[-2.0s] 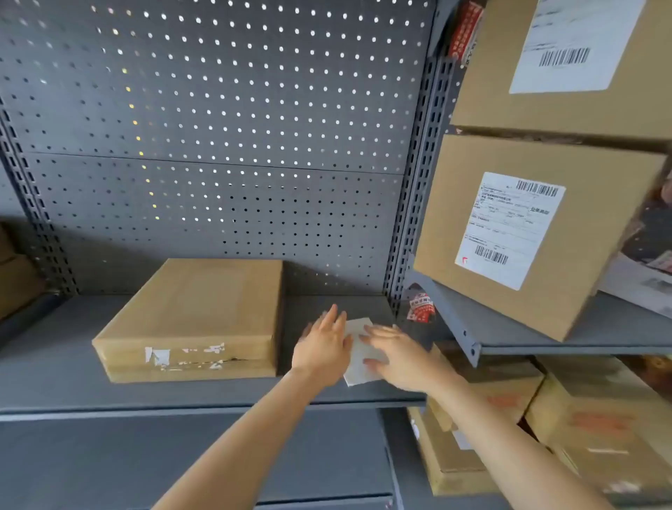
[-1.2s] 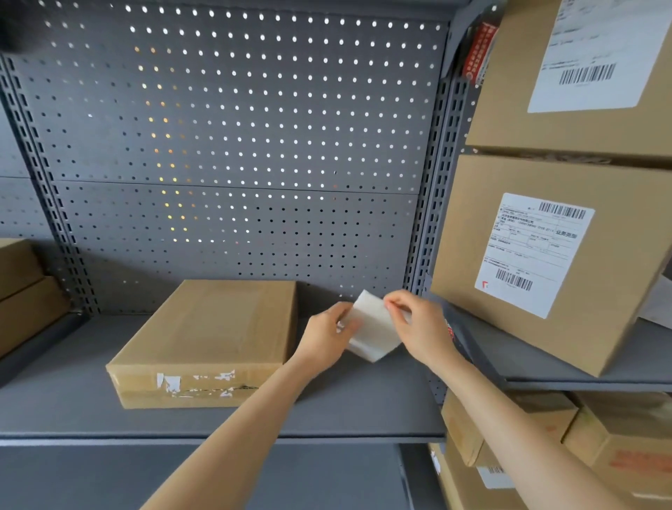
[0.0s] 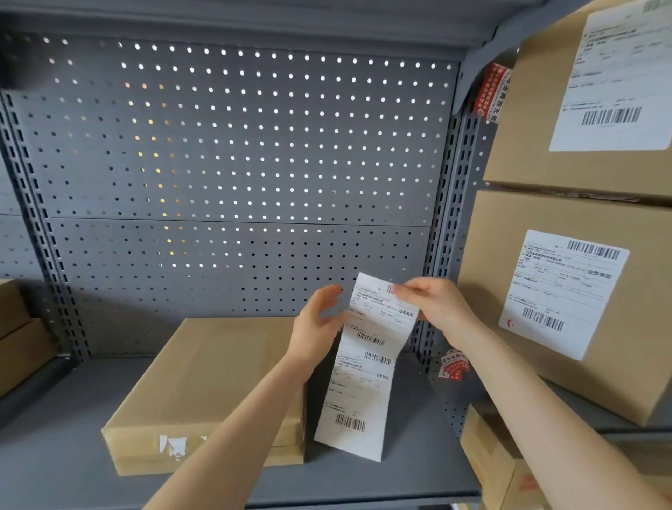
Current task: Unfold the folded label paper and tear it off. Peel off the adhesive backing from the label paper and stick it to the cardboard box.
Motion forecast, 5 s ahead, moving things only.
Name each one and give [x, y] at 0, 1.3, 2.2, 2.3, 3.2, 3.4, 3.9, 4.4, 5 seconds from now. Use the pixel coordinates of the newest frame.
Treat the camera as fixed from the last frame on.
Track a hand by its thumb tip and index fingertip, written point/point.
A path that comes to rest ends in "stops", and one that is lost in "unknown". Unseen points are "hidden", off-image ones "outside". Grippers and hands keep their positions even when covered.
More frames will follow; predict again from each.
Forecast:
folded strip of shipping labels: [366, 366] [377, 365] [401, 392] [402, 399] [399, 426] stops
white barcode shipping label: hidden hidden [273, 357] [285, 359] [354, 345] [372, 331] [360, 319] [355, 313] [330, 304]
left hand: [344, 314]/[345, 290] [317, 305]/[309, 314] [280, 292]/[277, 305] [290, 293]/[288, 308] [362, 310]/[367, 288] [387, 325]/[378, 318] [329, 300]/[332, 308] [334, 299]/[347, 312] [296, 296]/[298, 309]
right hand: [390, 287]/[389, 294] [322, 311]/[326, 322] [388, 316]/[387, 326] [383, 326]/[383, 333] [393, 351]/[388, 353] [388, 332]/[383, 329] [394, 326]/[390, 330] [369, 309]/[369, 317] [395, 317]/[396, 324]

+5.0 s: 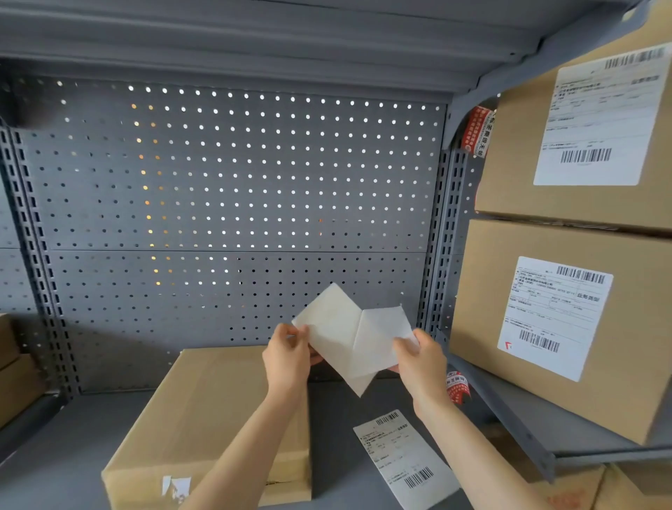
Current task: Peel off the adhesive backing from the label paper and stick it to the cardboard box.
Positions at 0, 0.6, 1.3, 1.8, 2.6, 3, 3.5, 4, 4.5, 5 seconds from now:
white barcode shipping label: [334, 331] [264, 317] [337, 337] [313, 320] [234, 309] [229, 289] [228, 289] [229, 337] [229, 372] [230, 372]
translucent label backing paper: [381, 340] [390, 363] [376, 414] [350, 435] stops
left hand: [301, 325]/[302, 338] [229, 324]/[234, 331] [293, 329]/[294, 339] [268, 314]/[270, 332] [190, 319]/[172, 325] [188, 330]/[177, 346] [207, 301]/[214, 296] [208, 373]/[212, 343] [205, 419]/[211, 375] [207, 421]/[209, 377]
right hand: [398, 343]/[399, 349] [404, 340]/[405, 340] [361, 378]/[382, 376] [362, 333]/[359, 346] [248, 290]/[254, 294] [247, 271]/[248, 273] [255, 286]/[252, 291] [248, 370]/[256, 355] [244, 411]/[255, 391] [242, 417]/[255, 396]

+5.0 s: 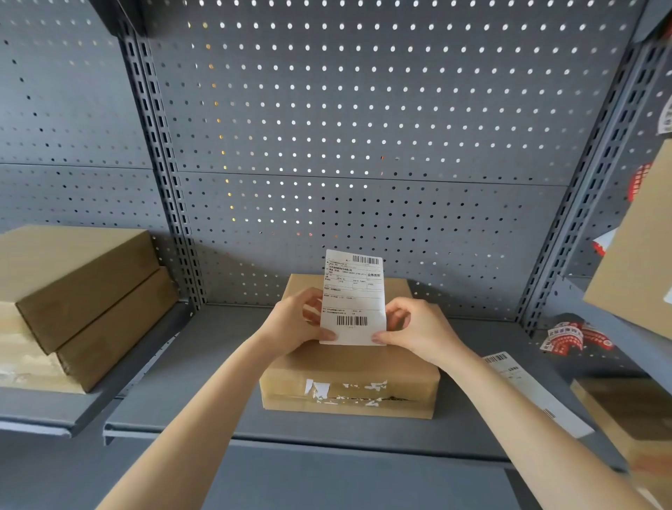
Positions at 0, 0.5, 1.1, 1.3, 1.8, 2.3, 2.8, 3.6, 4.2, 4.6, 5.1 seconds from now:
white barcode shipping label: [353, 298] [352, 297] [352, 294] [352, 295] [352, 298] [352, 301] [352, 306] [352, 314] stops
left hand: [335, 339]/[330, 300] [335, 339]/[332, 291] [334, 331]/[332, 287] [337, 330]/[334, 284] [341, 331]/[332, 281] [343, 317]/[332, 275] [344, 302]/[336, 265] [344, 282]/[333, 282] [338, 274]/[318, 275] [346, 279]/[311, 274] [338, 277]/[315, 273]
right hand: [369, 339]/[378, 322] [367, 343]/[376, 319] [368, 324]/[378, 300] [369, 326]/[379, 303] [363, 329]/[379, 302] [360, 315]/[373, 286] [358, 305]/[372, 277] [356, 288]/[370, 285] [364, 272]/[390, 273] [355, 278]/[389, 277] [366, 277]/[387, 275]

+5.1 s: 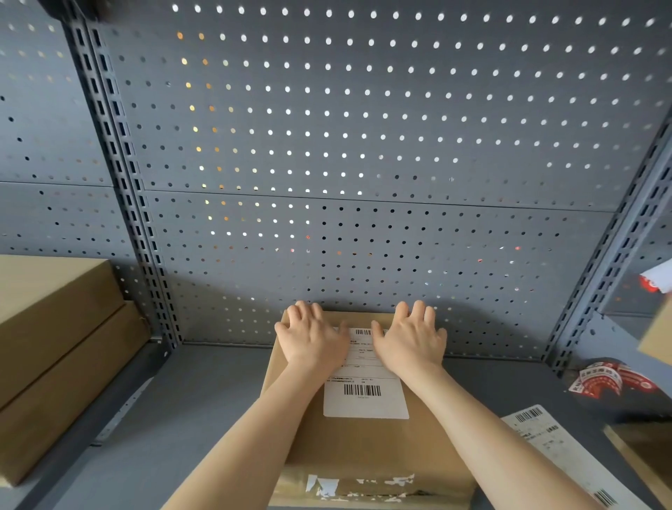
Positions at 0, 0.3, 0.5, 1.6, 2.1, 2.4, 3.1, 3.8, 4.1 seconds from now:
left hand: [342, 316]/[313, 309] [313, 323]/[310, 311] [322, 319]/[312, 320] [322, 333]/[310, 321] [359, 350]/[314, 320] [343, 349]/[318, 323] [358, 364]/[315, 330] [320, 365]/[317, 335] [352, 382]/[315, 344]
right hand: [375, 316]/[399, 311] [394, 322]/[402, 315] [383, 319]/[403, 316] [396, 338]/[405, 329] [366, 351]/[406, 329] [387, 353]/[404, 331] [369, 367]/[411, 341] [408, 371]/[411, 344] [373, 387]/[416, 356]

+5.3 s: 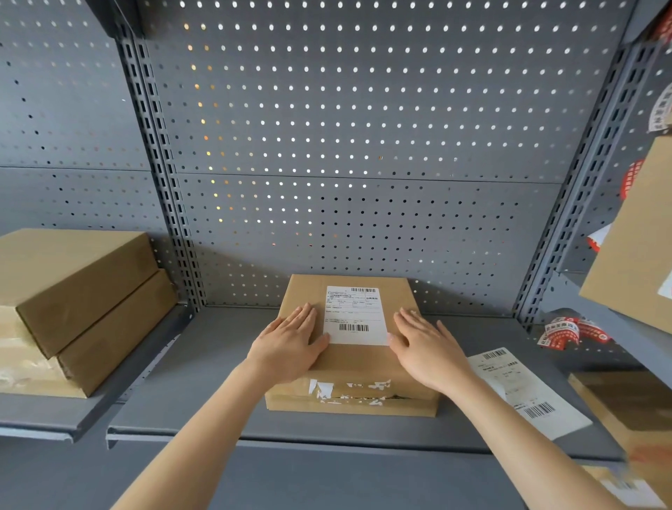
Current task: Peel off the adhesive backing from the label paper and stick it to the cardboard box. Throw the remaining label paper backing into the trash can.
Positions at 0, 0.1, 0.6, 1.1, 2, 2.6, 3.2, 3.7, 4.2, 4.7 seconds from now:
translucent label backing paper: [491, 381] [491, 381] [491, 381] [491, 381] [491, 381] [491, 381] [478, 370] [468, 361] [482, 372] [409, 297]
left hand: [326, 331]/[314, 302] [317, 329]/[314, 302] [344, 330]/[345, 301] [351, 307]/[350, 282] [351, 316]/[339, 288] [333, 321]/[332, 295] [323, 314]/[326, 292] [439, 326]/[437, 307] [456, 339]/[458, 319] [370, 298]/[372, 280]
right hand: [390, 330]/[395, 305] [399, 328]/[395, 306] [360, 333]/[357, 305] [354, 307]/[354, 284] [353, 318]/[365, 290] [370, 320]/[376, 295] [399, 319]/[405, 298] [470, 355]/[479, 340] [490, 369]/[491, 367] [425, 296]/[421, 289]

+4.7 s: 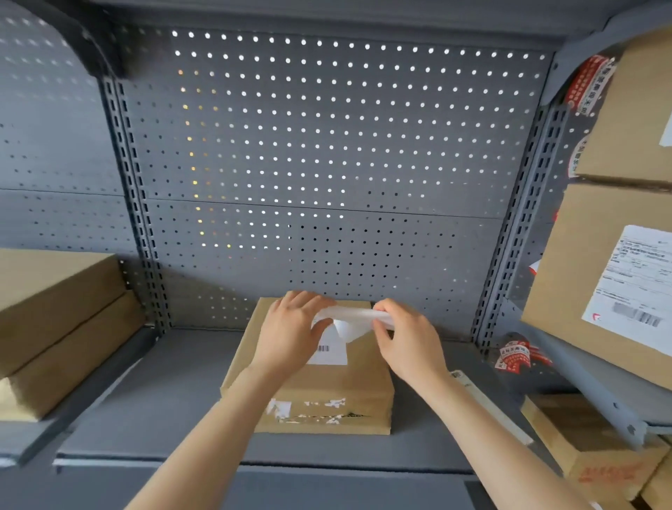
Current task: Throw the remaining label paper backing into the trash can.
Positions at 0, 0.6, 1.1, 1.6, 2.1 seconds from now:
translucent label backing paper: [353, 320] outside outside outside outside
left hand: [327, 320]/[329, 304] outside outside outside outside
right hand: [376, 320]/[373, 313] outside outside outside outside

